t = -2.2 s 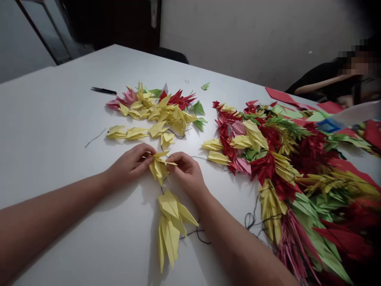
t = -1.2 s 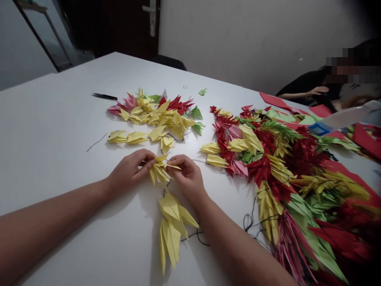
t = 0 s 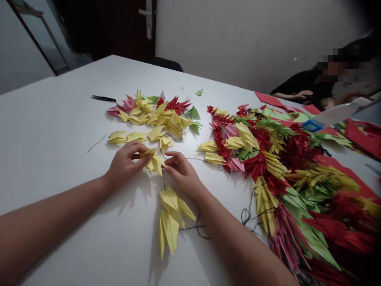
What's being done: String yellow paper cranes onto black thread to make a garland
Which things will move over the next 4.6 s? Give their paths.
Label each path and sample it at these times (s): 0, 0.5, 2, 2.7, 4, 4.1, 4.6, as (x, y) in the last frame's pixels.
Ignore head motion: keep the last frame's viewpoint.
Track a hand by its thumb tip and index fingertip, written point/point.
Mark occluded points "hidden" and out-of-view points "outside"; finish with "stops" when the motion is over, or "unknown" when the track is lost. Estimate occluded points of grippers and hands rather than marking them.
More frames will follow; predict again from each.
string of yellow paper cranes: (167, 199) (168, 192) (165, 172) (164, 177) (172, 179) (172, 179) (169, 179)
left hand: (151, 154)/(150, 155) (152, 157)/(154, 157) (144, 147)/(145, 149) (147, 151)/(148, 152) (156, 163)/(150, 163) (155, 159)/(149, 160) (151, 150)/(144, 156)
right hand: (163, 168)/(164, 156) (174, 160)/(173, 158) (179, 170)/(181, 164) (182, 173)/(179, 167) (177, 167)/(173, 162) (181, 164)/(177, 160) (177, 169)/(175, 168)

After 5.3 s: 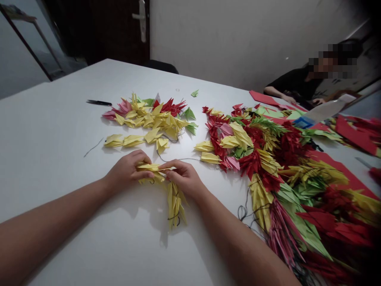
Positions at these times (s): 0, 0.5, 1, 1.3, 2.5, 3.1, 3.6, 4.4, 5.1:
string of yellow paper cranes: (167, 183) (167, 182) (161, 170) (159, 168) (161, 173) (166, 193) (167, 190) (171, 186) (174, 187)
left hand: (156, 173)/(149, 167) (155, 177)/(156, 168) (146, 155)/(144, 154) (146, 153)/(143, 152) (138, 151)/(138, 151) (153, 175)/(153, 177) (153, 178)/(152, 179) (154, 175)/(153, 178) (162, 203)/(163, 187)
right hand: (165, 172)/(159, 170) (165, 172)/(156, 170) (171, 162)/(173, 165) (164, 170)/(166, 164) (184, 170)/(183, 174) (173, 196)/(182, 202) (177, 186)/(180, 192) (185, 183)/(185, 187) (168, 188)/(168, 192)

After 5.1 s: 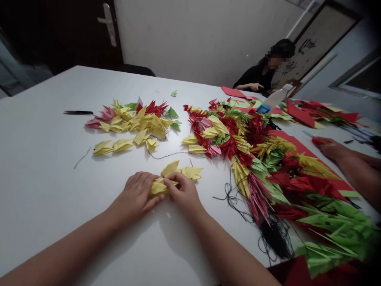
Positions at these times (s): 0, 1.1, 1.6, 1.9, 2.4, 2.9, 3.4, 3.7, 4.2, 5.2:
string of yellow paper cranes: (169, 179) (167, 181) (166, 183) (167, 182) (161, 186) (168, 190) (164, 184) (164, 186) (165, 185) (169, 179)
left hand: (161, 195)/(159, 182) (156, 183)/(156, 183) (152, 179)/(156, 183) (154, 184)/(158, 184) (164, 194)/(159, 187) (158, 188)/(157, 187) (156, 183)/(153, 182) (155, 184)/(153, 181) (154, 182)/(152, 181) (160, 186)/(155, 183)
right hand: (164, 180)/(165, 184) (184, 167)/(185, 171) (183, 170)/(183, 174) (185, 169)/(185, 173) (171, 176)/(169, 179) (200, 165)/(198, 166) (181, 195)/(184, 192) (180, 194)/(184, 191) (182, 192)/(185, 195) (194, 165)/(196, 165)

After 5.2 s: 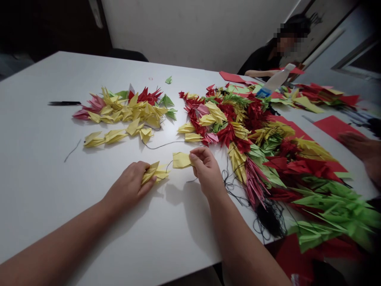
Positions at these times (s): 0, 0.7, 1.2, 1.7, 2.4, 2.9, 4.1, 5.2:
string of yellow paper cranes: (164, 168) (163, 170) (161, 173) (160, 176) (161, 178) (159, 177) (163, 185) (153, 183)
left hand: (155, 176)/(151, 173) (158, 177)/(153, 174) (161, 181)/(159, 164) (166, 184)/(161, 171) (163, 183)/(159, 174) (157, 177)/(157, 176) (160, 189)/(158, 183) (151, 200)/(151, 163)
right hand: (189, 153)/(192, 153) (180, 158)/(182, 158) (173, 164)/(176, 163) (167, 166)/(170, 168) (177, 161)/(186, 160) (179, 162)/(187, 163) (187, 156)/(185, 147) (164, 176)/(169, 183)

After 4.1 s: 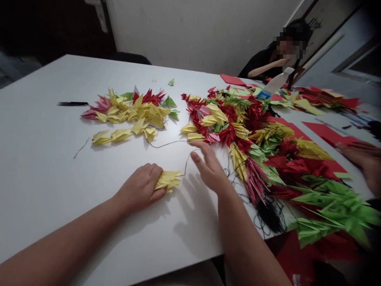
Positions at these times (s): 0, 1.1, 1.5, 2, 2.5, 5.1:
string of yellow paper cranes: (167, 181) (157, 179) (165, 177) (159, 173) (150, 162) (177, 157)
left hand: (164, 185)/(162, 179) (155, 194)/(156, 160) (166, 187)/(167, 171) (164, 181)/(163, 165) (158, 171)/(153, 149) (222, 106)/(205, 97)
right hand: (190, 153)/(188, 145) (168, 173)/(173, 179) (169, 167)/(177, 168) (178, 167)/(187, 169) (134, 107)/(158, 126) unknown

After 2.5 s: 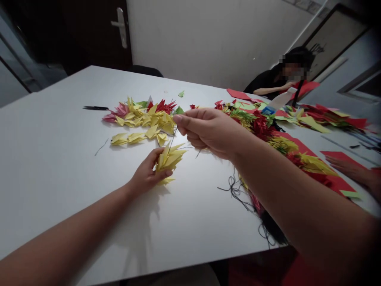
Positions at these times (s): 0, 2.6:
string of yellow paper cranes: (168, 161) (196, 157)
left hand: (173, 170)/(167, 152) (236, 119)/(221, 111)

